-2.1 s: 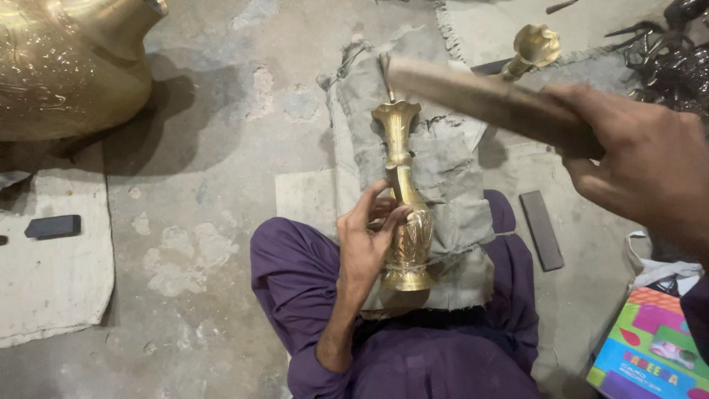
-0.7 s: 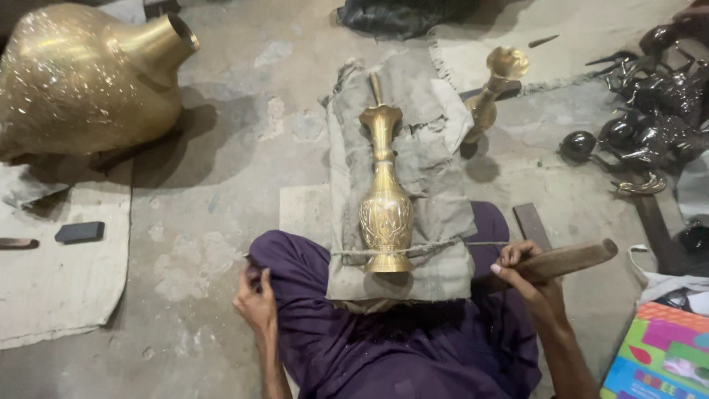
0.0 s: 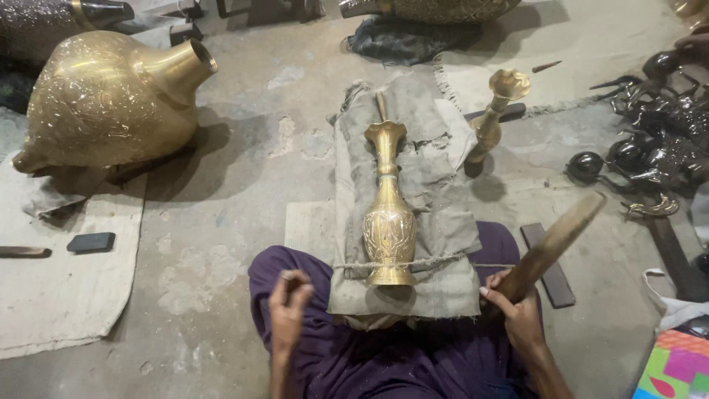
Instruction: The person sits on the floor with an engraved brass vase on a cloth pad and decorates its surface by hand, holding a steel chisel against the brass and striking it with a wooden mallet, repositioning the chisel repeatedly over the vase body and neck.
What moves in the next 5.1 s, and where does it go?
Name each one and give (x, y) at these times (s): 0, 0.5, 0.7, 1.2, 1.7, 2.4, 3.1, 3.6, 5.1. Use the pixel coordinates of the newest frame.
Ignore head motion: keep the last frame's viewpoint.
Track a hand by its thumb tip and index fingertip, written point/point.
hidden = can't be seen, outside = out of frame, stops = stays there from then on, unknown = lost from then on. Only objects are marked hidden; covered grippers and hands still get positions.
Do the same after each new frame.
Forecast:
wooden mallet stick: (545, 253) (514, 268) (514, 270) (515, 273) (515, 275) (513, 270) (589, 256) (511, 206) (500, 162)
steel chisel: (288, 286) (358, 291) (357, 291) (364, 297) (358, 297) (349, 296) (351, 204) (402, 174) (414, 199)
left hand: (311, 270)/(312, 262) (363, 296)/(364, 278) (362, 300)/(366, 279) (375, 300)/(371, 284) (373, 305)/(374, 286) (365, 311)/(362, 289) (368, 212)/(357, 186) (406, 201)/(398, 157) (406, 223)/(418, 189)
right hand: (476, 281)/(491, 270) (479, 277)/(482, 272) (479, 280)/(482, 273) (483, 285)/(485, 278) (484, 291)/(485, 284) (482, 286)/(484, 282) (476, 274)/(484, 264) (506, 251)/(510, 223) (526, 215)/(516, 158)

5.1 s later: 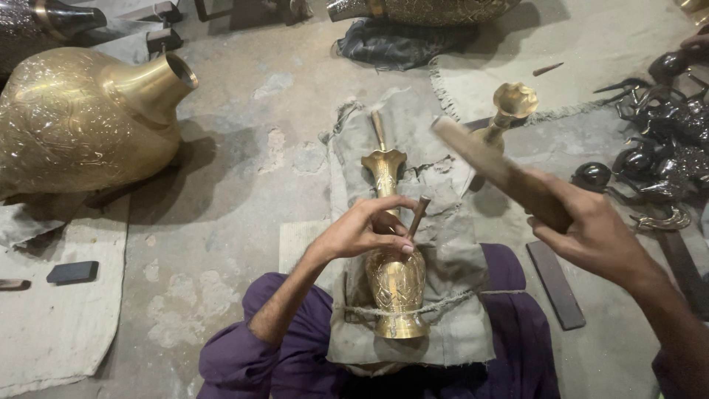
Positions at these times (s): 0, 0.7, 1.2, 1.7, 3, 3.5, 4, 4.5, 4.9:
wooden mallet stick: (505, 177) (498, 197) (498, 198) (497, 195) (499, 192) (498, 195) (497, 193) (500, 190) (488, 208)
right hand: (535, 233)/(523, 173) (541, 230)/(517, 178) (542, 238)/(519, 180) (538, 235)/(518, 180) (538, 234)/(524, 182) (538, 233)/(519, 180) (540, 227)/(523, 181) (539, 231)/(522, 178) (540, 237)/(513, 184)

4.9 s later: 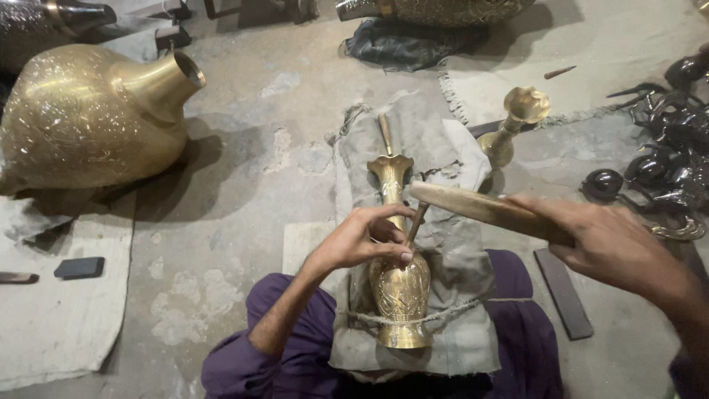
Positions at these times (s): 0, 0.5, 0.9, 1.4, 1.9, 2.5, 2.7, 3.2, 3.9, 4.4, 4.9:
wooden mallet stick: (494, 214) (497, 210) (517, 167) (505, 188) (503, 195) (515, 157) (503, 188) (496, 199) (501, 192) (494, 199) (496, 195)
right hand: (547, 245)/(521, 190) (550, 236)/(525, 184) (537, 232)/(532, 178) (546, 228)/(524, 175) (550, 233)/(529, 184) (538, 232)/(518, 180) (549, 228)/(531, 179) (551, 231)/(525, 176) (552, 225)/(516, 174) (554, 220)/(520, 172) (558, 216)/(519, 170)

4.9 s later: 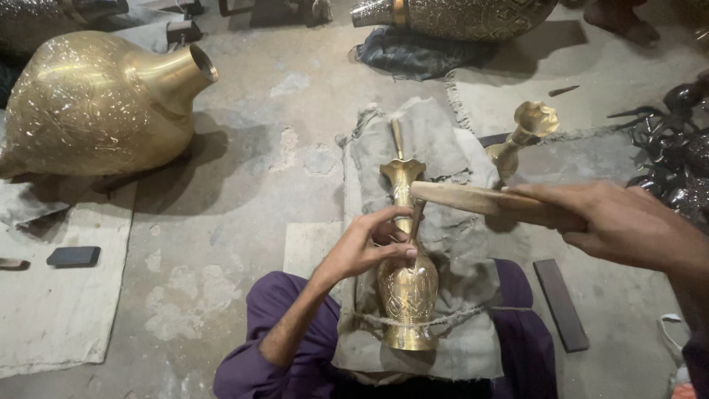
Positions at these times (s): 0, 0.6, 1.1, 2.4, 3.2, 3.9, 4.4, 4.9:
wooden mallet stick: (498, 205) (508, 168) (521, 172) (498, 178) (509, 183) (506, 187) (508, 184) (503, 210)
left hand: (411, 251)/(414, 214) (411, 250)/(416, 211) (411, 241)/(407, 199) (416, 249)/(415, 215) stops
right hand: (559, 229)/(522, 181) (555, 227)/(530, 180) (523, 245)/(525, 179) (527, 221)/(522, 170) (534, 230)/(517, 182) (529, 237)/(514, 182) (536, 234)/(524, 181) (540, 243)/(515, 198)

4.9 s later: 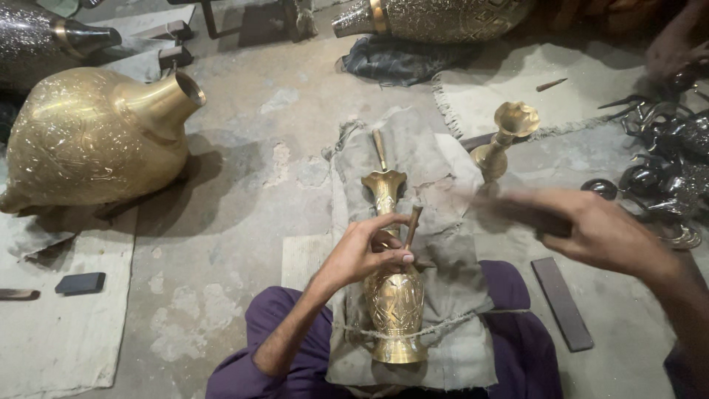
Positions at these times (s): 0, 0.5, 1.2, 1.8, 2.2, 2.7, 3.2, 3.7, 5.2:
wooden mallet stick: (496, 211) (485, 213) (482, 211) (483, 209) (500, 173) (498, 176) (498, 181) (498, 181) (495, 215)
right hand: (536, 242)/(508, 198) (537, 243)/(508, 204) (526, 238)/(499, 210) (542, 237)/(511, 201) (526, 228)/(514, 180) (525, 227)/(518, 173) (529, 226)/(513, 171) (535, 229)/(519, 174) (559, 247)/(526, 206)

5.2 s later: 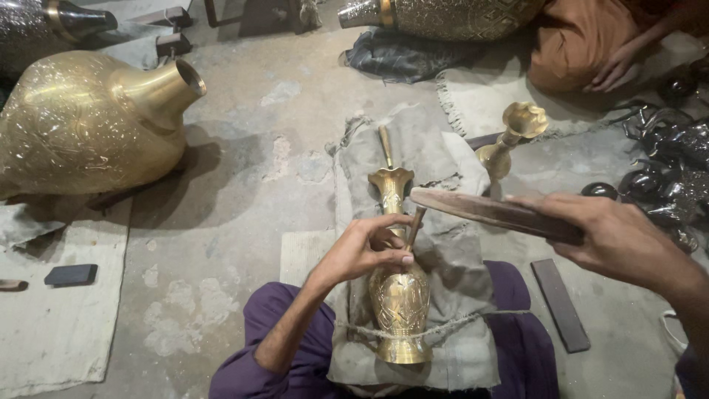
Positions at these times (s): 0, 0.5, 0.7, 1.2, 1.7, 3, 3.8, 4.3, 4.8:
wooden mallet stick: (496, 215) (492, 213) (505, 176) (503, 186) (487, 209) (487, 207) (495, 201) (508, 192) (516, 191)
right hand: (559, 249)/(527, 207) (555, 248)/(517, 203) (531, 228)/(521, 168) (532, 227)/(514, 175) (551, 237)/(518, 204) (544, 240)/(517, 204) (533, 234)/(512, 188) (537, 238)/(519, 179) (515, 246)/(519, 200)

